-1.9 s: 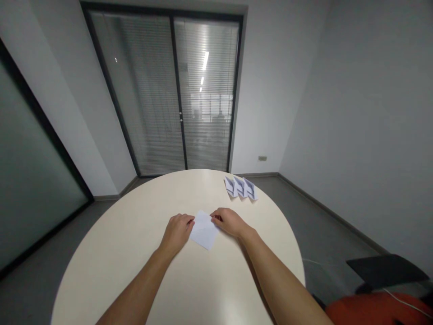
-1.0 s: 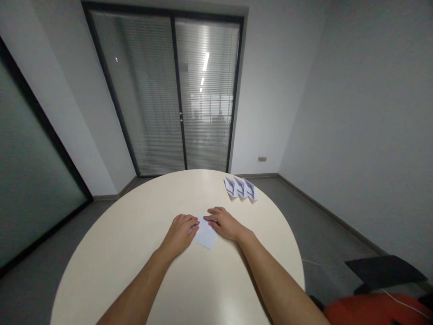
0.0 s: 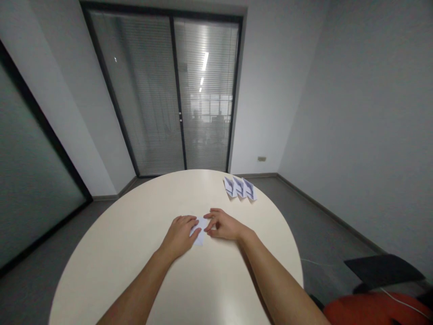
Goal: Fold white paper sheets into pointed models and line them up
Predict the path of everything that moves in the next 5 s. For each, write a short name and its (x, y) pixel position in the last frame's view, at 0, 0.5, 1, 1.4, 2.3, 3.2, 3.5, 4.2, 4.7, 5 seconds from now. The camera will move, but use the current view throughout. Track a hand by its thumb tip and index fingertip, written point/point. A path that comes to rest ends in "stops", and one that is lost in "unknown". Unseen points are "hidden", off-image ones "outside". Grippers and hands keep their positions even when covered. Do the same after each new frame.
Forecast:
white folded paper: (201, 228) (199, 228) (195, 226) (193, 225) (191, 223) (198, 217) (198, 215) (200, 216) (200, 209) (202, 212)
left hand: (199, 228)/(201, 223) (203, 237)/(203, 224) (201, 235)/(201, 225) (196, 234)/(201, 226) (197, 230)/(201, 225) (191, 225)/(194, 227) (191, 223)/(194, 225) (188, 219)/(189, 220) (186, 214)/(187, 213) (186, 212)/(187, 211)
right hand: (209, 235)/(206, 233) (210, 227)/(206, 221) (213, 222)/(206, 220) (210, 225)/(203, 215) (204, 224)/(200, 225) (208, 226)/(204, 223) (210, 221)/(205, 219) (210, 218)/(209, 220) (212, 209)/(210, 210) (214, 206)/(211, 207)

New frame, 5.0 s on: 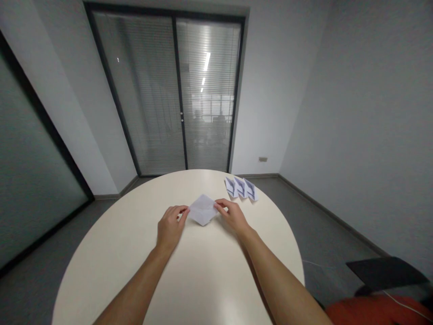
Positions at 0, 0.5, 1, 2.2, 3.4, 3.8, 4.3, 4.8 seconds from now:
white folded paper: (203, 210) (202, 219) (202, 224) (202, 222) (200, 216) (199, 216) (202, 213) (200, 217)
left hand: (188, 211)/(188, 210) (186, 216)/(188, 216) (185, 221)/(189, 221) (199, 226)/(196, 223) (193, 217)/(189, 202) (194, 217)/(194, 218) (198, 216)/(197, 211) (198, 216)/(197, 208)
right hand: (215, 205)/(213, 206) (215, 213)/(211, 214) (217, 217)/(211, 217) (206, 226)/(204, 216) (207, 217)/(209, 215) (206, 219)/(206, 217) (205, 220)/(204, 217) (200, 224)/(198, 213)

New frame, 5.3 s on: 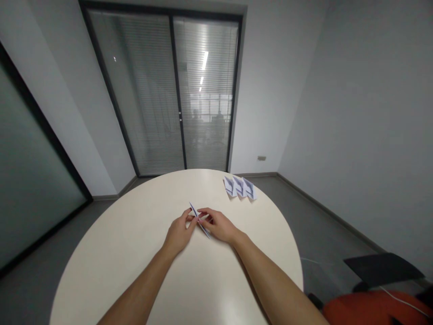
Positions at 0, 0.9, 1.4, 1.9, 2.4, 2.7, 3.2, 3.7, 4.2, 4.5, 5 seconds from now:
white folded paper: (199, 219) (201, 225) stops
left hand: (196, 217)/(195, 209) (191, 225)/(200, 219) (197, 227)/(200, 222) (197, 227)/(201, 224) (198, 230)/(202, 224) (196, 226)/(200, 220) (196, 226)/(200, 220) (199, 231)/(205, 227) (199, 230)/(202, 223) (198, 229)/(200, 220) (195, 226)/(195, 220)
right hand: (199, 221)/(196, 212) (213, 220)/(202, 218) (205, 225)/(201, 221) (204, 227)/(201, 220) (205, 222)/(202, 216) (203, 234)/(202, 217) (204, 224)/(203, 216) (208, 220)/(209, 212) (210, 219)/(209, 213) (206, 224)/(209, 215) (205, 229)/(211, 219)

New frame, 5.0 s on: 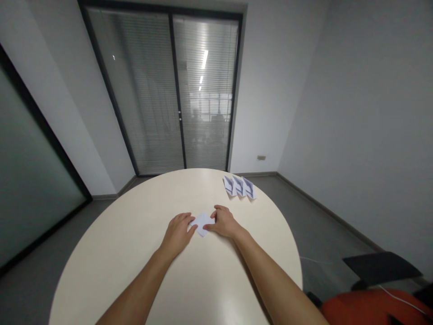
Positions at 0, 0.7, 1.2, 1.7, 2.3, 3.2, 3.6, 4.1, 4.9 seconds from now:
white folded paper: (202, 225) (201, 223) (201, 216) (200, 216) (199, 215) (198, 214) (197, 210) (198, 209) (200, 213)
left hand: (195, 225)/(195, 219) (194, 226)/(194, 221) (194, 216)/(196, 212) (194, 216)/(197, 213) (193, 215)/(196, 212) (186, 211)/(187, 210) (181, 209)/(181, 208) (180, 209)/(179, 207) (185, 212)/(186, 209)
right hand: (205, 228)/(211, 219) (207, 224)/(209, 217) (204, 213)/(203, 213) (204, 212)/(199, 207) (204, 211)/(201, 210) (212, 206)/(209, 205) (216, 205)/(214, 204) (216, 209)/(216, 203) (206, 220)/(205, 209)

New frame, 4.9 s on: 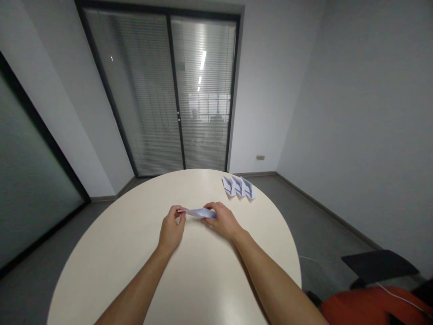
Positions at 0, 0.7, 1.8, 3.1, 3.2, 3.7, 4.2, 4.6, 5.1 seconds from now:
white folded paper: (199, 213) (200, 218) (199, 221) (200, 223) (201, 223) (201, 222) (202, 221) (202, 221) (201, 214)
left hand: (184, 212)/(185, 210) (196, 221)/(201, 219) (194, 225)/(200, 224) (199, 228)/(202, 220) (200, 228)/(202, 219) (199, 234)/(201, 227) (202, 233)/(203, 223) (201, 231)/(203, 220) (195, 225)/(198, 213)
right hand: (205, 220)/(204, 210) (204, 219)/(202, 217) (208, 223)/(198, 224) (213, 226)/(205, 226) (213, 225)/(206, 226) (213, 226)/(209, 223) (208, 224)/(202, 225) (213, 226)/(207, 222) (212, 220)/(211, 219)

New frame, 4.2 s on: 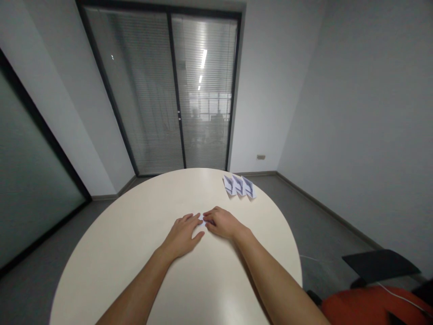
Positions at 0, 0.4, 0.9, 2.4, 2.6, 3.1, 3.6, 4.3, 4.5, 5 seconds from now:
white folded paper: (202, 220) (202, 220) (201, 214) hidden (210, 178) (212, 181) (217, 185) stops
left hand: (201, 233)/(203, 222) (200, 230)/(203, 219) (195, 224)/(198, 213) (187, 219)/(190, 211) (187, 218)/(190, 210) (189, 220)/(193, 213) (198, 227)/(197, 214) unknown
right hand: (208, 224)/(202, 225) (213, 225)/(207, 221) (212, 220)/(211, 218) unknown

